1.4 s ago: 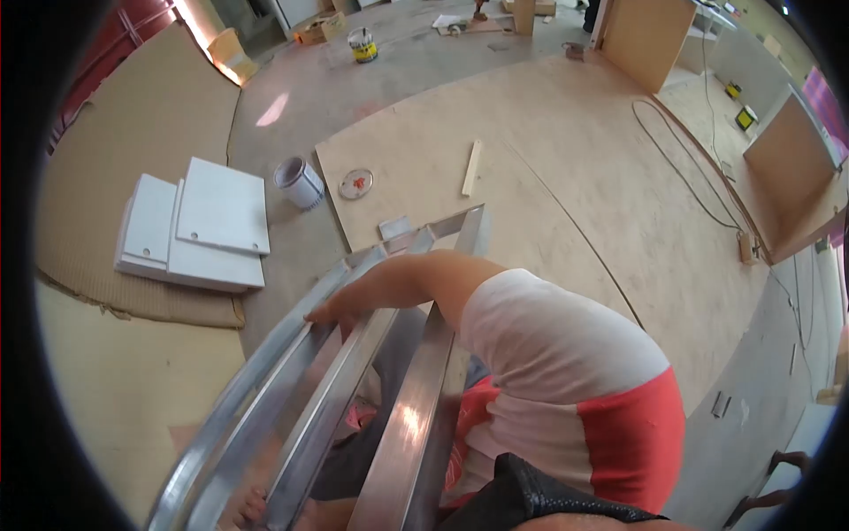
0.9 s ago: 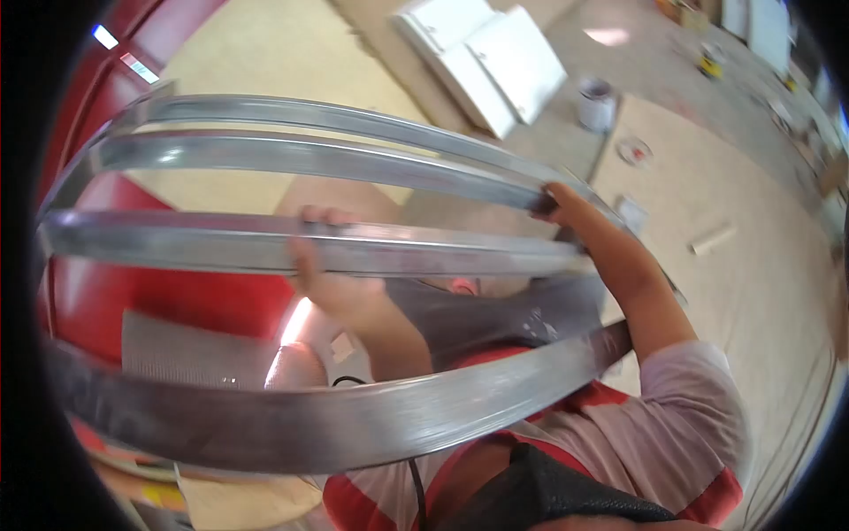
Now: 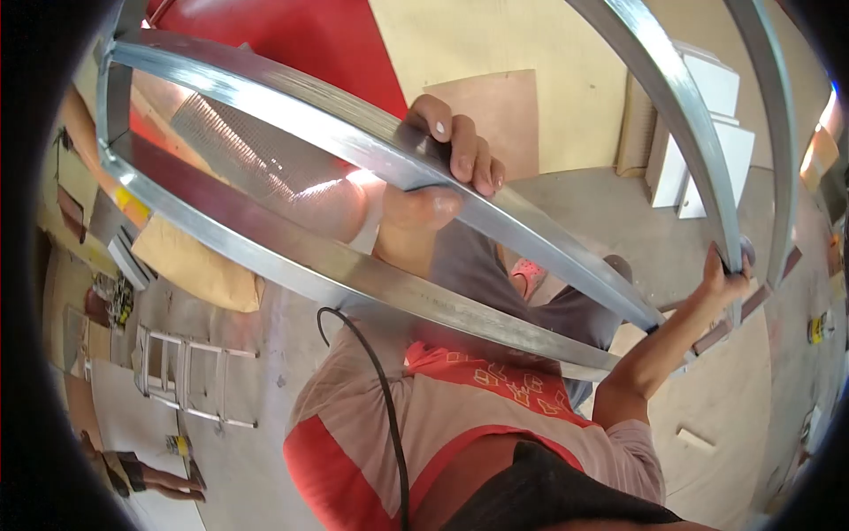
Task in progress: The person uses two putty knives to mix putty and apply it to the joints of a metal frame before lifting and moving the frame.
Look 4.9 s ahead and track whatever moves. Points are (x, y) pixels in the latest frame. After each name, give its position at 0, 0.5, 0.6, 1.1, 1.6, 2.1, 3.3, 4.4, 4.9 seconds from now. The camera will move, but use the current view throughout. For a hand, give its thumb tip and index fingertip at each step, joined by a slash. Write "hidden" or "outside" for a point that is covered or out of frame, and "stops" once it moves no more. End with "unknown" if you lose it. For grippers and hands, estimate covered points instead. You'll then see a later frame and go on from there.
silver metal frame with four bars: (511, 212) (482, 223) (499, 193) (508, 157) (545, 101) (548, 162) (551, 190) (553, 153) (506, 156)
left hand: (451, 210)/(440, 130) (358, 204)/(382, 190) (349, 216)/(370, 202) (397, 144)/(419, 128) (439, 139)/(458, 125) (452, 207)/(460, 203) (456, 223)/(461, 230) (458, 207)/(459, 202) (214, 17)/(226, 8)
right hand: (744, 257)/(746, 244) (765, 303)/(762, 288) (767, 314)/(764, 303) (834, 289)/(833, 285) (794, 113)/(779, 99) (672, 92)/(669, 90) (622, 136)/(626, 133) (623, 140)/(615, 148) (615, 117)/(609, 118)

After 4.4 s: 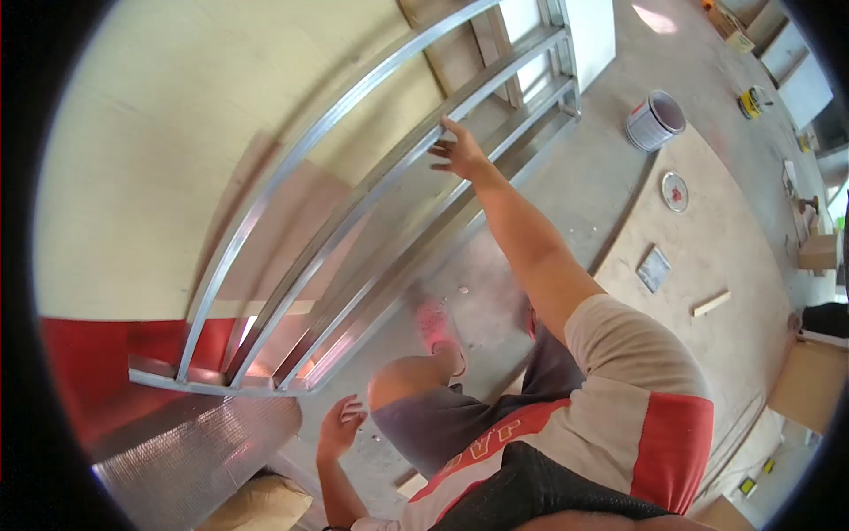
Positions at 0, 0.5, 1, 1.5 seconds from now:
silver metal frame with four bars: (365, 199) (334, 315) stops
right hand: (446, 119)/(438, 127) (428, 138)/(416, 142) outside (707, 391)/(718, 368)

